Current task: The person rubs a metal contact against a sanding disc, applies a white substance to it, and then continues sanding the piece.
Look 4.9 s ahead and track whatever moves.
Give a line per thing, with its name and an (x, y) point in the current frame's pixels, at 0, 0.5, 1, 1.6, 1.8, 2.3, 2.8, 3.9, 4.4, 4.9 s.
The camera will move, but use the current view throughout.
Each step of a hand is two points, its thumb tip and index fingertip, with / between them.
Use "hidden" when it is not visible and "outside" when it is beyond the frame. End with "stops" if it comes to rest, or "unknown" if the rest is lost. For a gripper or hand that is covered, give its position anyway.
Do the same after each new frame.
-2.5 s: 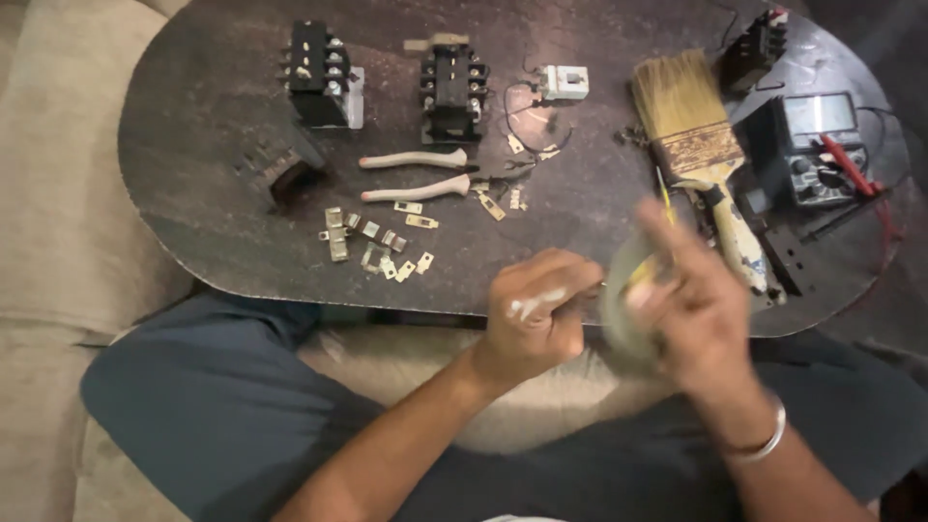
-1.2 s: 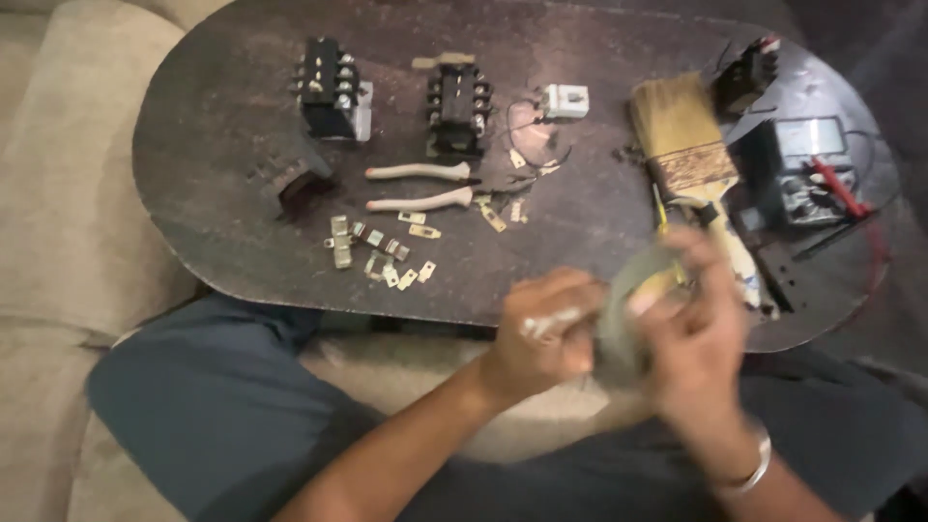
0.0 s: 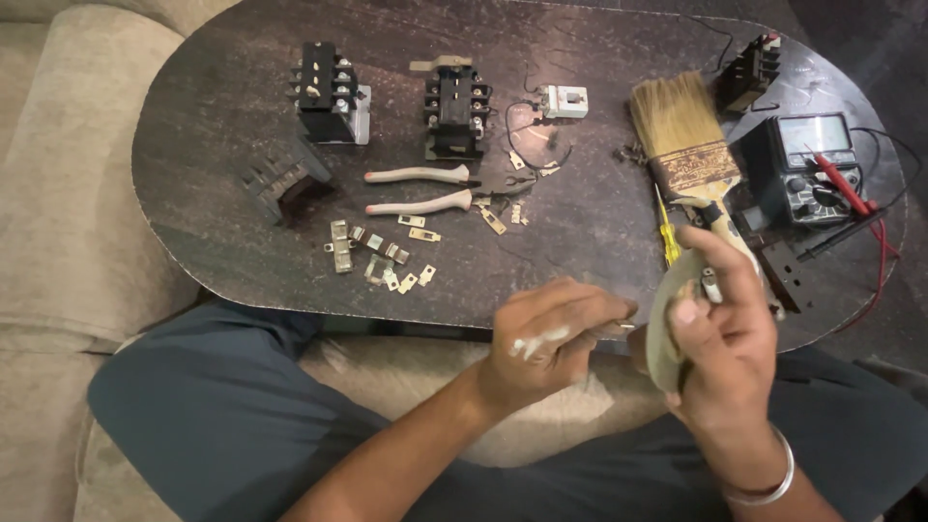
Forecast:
grey sanding disc with yellow label: (676, 322) (626, 321) (613, 348) (625, 322) (629, 320) (607, 355) (723, 252) (637, 260) (621, 261) (604, 269)
small flat metal contact: (618, 328) hidden hidden hidden hidden hidden (613, 318) (560, 266) stops
left hand: (602, 328)/(625, 307) (607, 321)/(607, 298) (613, 329)/(607, 297) (602, 323)/(608, 295) (598, 322)/(607, 300) (600, 326)/(601, 298) (596, 318)/(621, 305) (551, 273)/(560, 265) stops
right hand: (682, 303)/(686, 234) (621, 316)/(643, 252) (598, 333)/(618, 270) (622, 313)/(634, 252) (629, 305)/(641, 248) (600, 339)/(607, 283) (745, 220)/(721, 183) (616, 256)/(627, 215) (608, 253)/(616, 213) (585, 259)/(601, 225)

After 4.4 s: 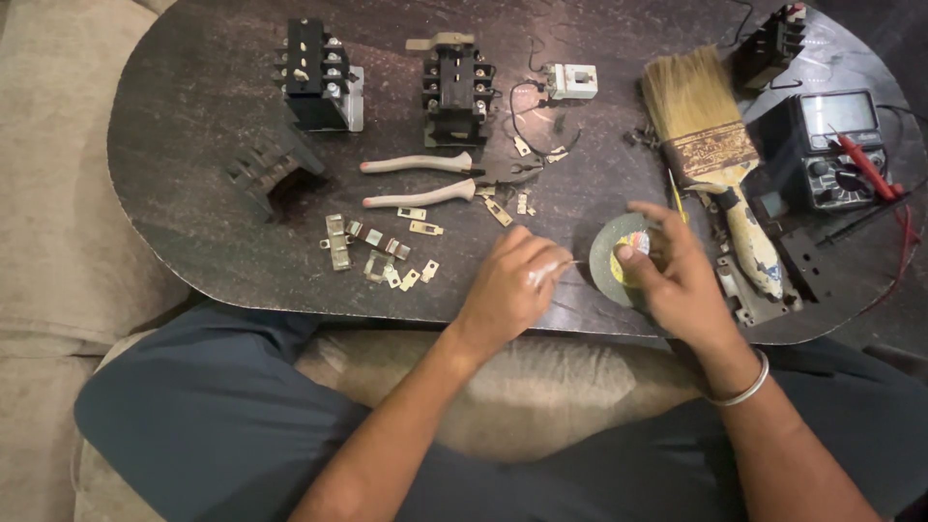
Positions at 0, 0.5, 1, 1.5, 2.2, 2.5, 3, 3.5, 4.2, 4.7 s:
grey sanding disc with yellow label: (634, 260) (616, 267) (616, 271) (626, 273) (609, 279) (603, 291) (606, 291) (615, 277) (614, 276) (614, 285)
right hand: (620, 251)/(628, 208) (595, 258)/(613, 222) (606, 311)/(590, 245) (611, 324)/(596, 251) (593, 326)/(582, 256) (589, 342)/(573, 278) (593, 338)/(580, 271) (589, 315)/(592, 245) (590, 316)/(592, 246) (596, 329)/(589, 260)

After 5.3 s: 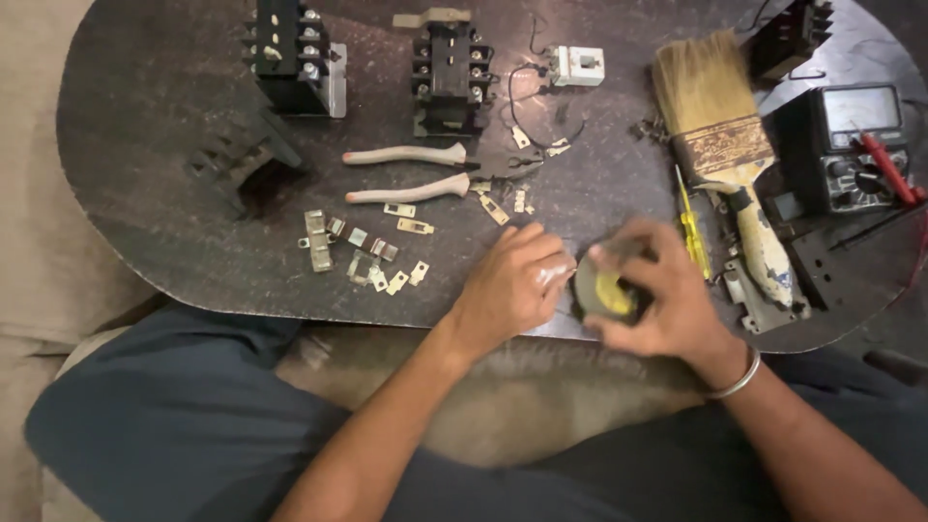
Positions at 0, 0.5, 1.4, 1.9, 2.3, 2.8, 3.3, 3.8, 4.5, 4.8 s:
right hand: (592, 326)/(595, 252) (594, 315)/(604, 243) (594, 324)/(603, 251) (592, 343)/(591, 273) (591, 331)/(599, 262) (591, 335)/(595, 268) (593, 313)/(612, 245) (591, 332)/(600, 262) (597, 342)/(598, 273) (594, 319)/(610, 258)

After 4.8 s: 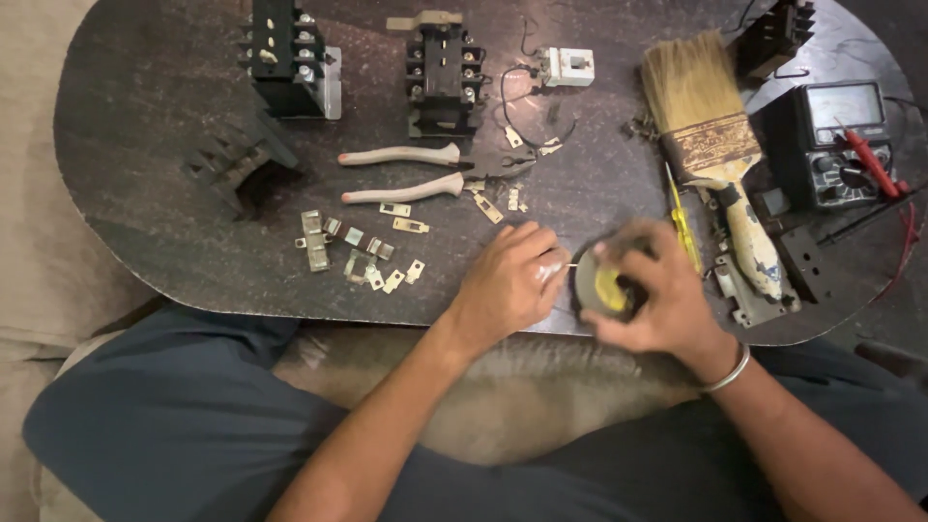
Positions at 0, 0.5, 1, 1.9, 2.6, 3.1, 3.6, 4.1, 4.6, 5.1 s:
grey sanding disc with yellow label: (618, 281) (619, 279) (618, 280) (617, 284) (612, 276) (618, 274) (616, 276) (624, 276) (675, 283) (674, 321)
small flat metal contact: (571, 265) (572, 266) (572, 266) (571, 266) (568, 262) (572, 264) (570, 266) (572, 264) (616, 289) (630, 304)
left hand: (563, 277)/(565, 266) (561, 274)/(565, 264) (563, 274)/(565, 264) (563, 278)/(565, 267) (559, 275)/(567, 265) (561, 277)/(565, 269) (563, 273)/(564, 265) (560, 276)/(563, 266) (601, 294)/(603, 280) (617, 315)/(622, 303)
right hand: (587, 316)/(602, 255) (591, 315)/(603, 248) (589, 318)/(599, 250) (585, 320)/(598, 253) (585, 319)/(591, 248) (589, 313)/(603, 245) (586, 312)/(600, 246) (592, 309)/(614, 243) (653, 338)/(679, 225) (649, 381)/(677, 255)

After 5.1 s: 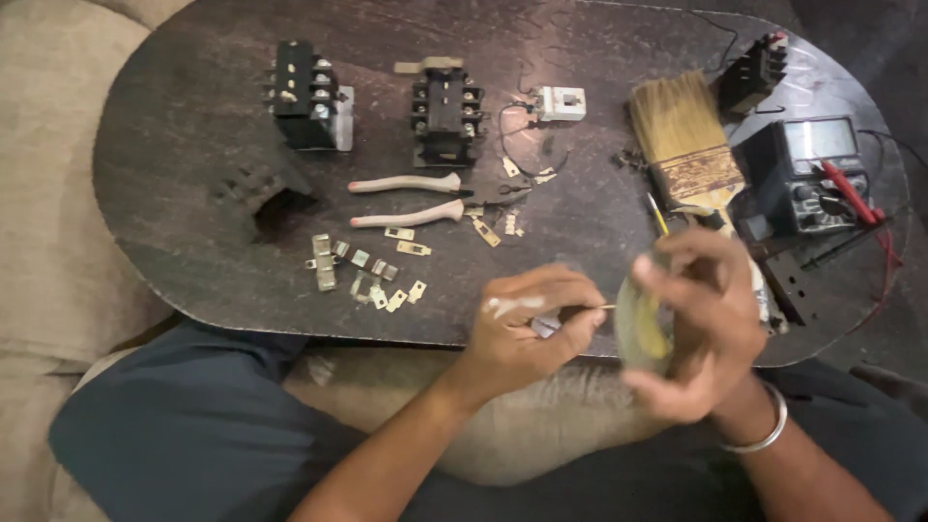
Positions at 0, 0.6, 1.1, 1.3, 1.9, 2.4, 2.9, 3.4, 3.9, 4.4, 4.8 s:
grey sanding disc with yellow label: (644, 322) (701, 252) (660, 293) (639, 299) (624, 317) (708, 259) (687, 299) (654, 321) (661, 311) (638, 322) (645, 311)
small flat metal contact: (605, 307) (590, 273) (601, 283) (598, 280) (599, 281) (622, 306) (628, 314) (607, 311) (610, 316) (596, 319) (594, 298)
left hand: (594, 318)/(597, 307) (571, 285)/(581, 283) (580, 284)/(587, 299) (578, 284)/(582, 296) (580, 294)/(586, 291) (602, 316)/(610, 307) (619, 333)/(612, 308) (604, 314)/(600, 298) (598, 320)/(600, 309) (586, 313)/(585, 297) (580, 289)/(590, 282)
right hand: (624, 378)/(644, 262) (662, 294)/(722, 191) (622, 335)/(671, 225) (600, 343)/(645, 235) (583, 349)/(622, 255) (699, 300)/(716, 203) (664, 348)/(700, 231) (614, 363)/(659, 283) (624, 356)/(666, 270) (590, 367)/(641, 289) (598, 348)/(652, 272)

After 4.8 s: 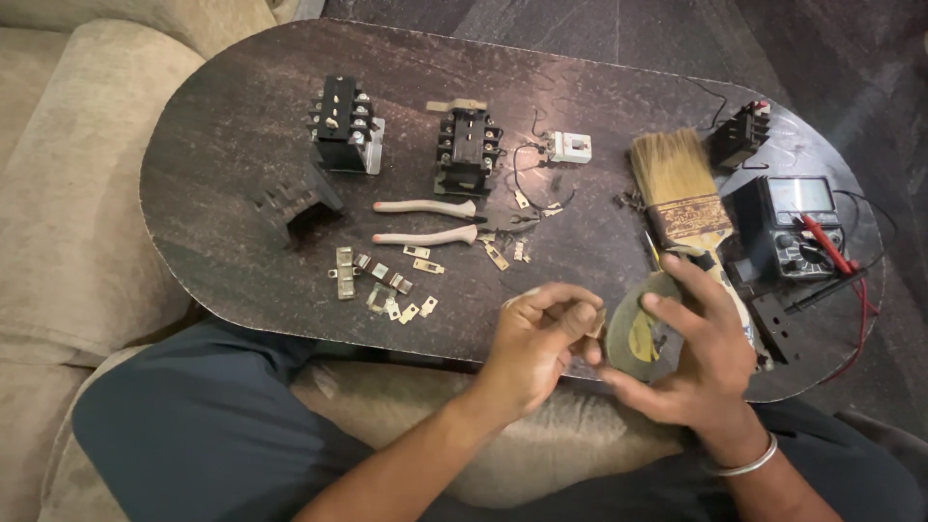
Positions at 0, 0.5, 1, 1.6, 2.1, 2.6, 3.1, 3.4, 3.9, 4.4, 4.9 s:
grey sanding disc with yellow label: (645, 331) (649, 314) (629, 320) (620, 313) (596, 339) (610, 319) (624, 306) (650, 292) (701, 310) (658, 332) (644, 334)
small flat metal contact: (599, 320) (599, 310) (588, 295) (591, 303) (585, 311) (580, 318) (591, 306) (597, 301) (612, 306) (601, 313) (609, 328)
left hand: (586, 311)/(596, 306) (598, 326)/(610, 292) (579, 311)/(581, 297) (577, 314)/(578, 307) (564, 309)/(575, 303) (567, 308)/(577, 305) (584, 305)/(587, 298) (585, 303)/(589, 304) (600, 312)/(608, 303) (596, 310)/(594, 309) (608, 317)/(608, 321)
right hand: (601, 365)/(652, 294) (603, 347)/(645, 279) (597, 368)/(651, 281) (588, 347)/(623, 277) (563, 377)/(591, 305) (584, 355)/(612, 278) (594, 340)/(625, 271) (617, 321)/(652, 253) (676, 306)/(727, 251) (658, 293)/(668, 275) (652, 287)/(664, 268)

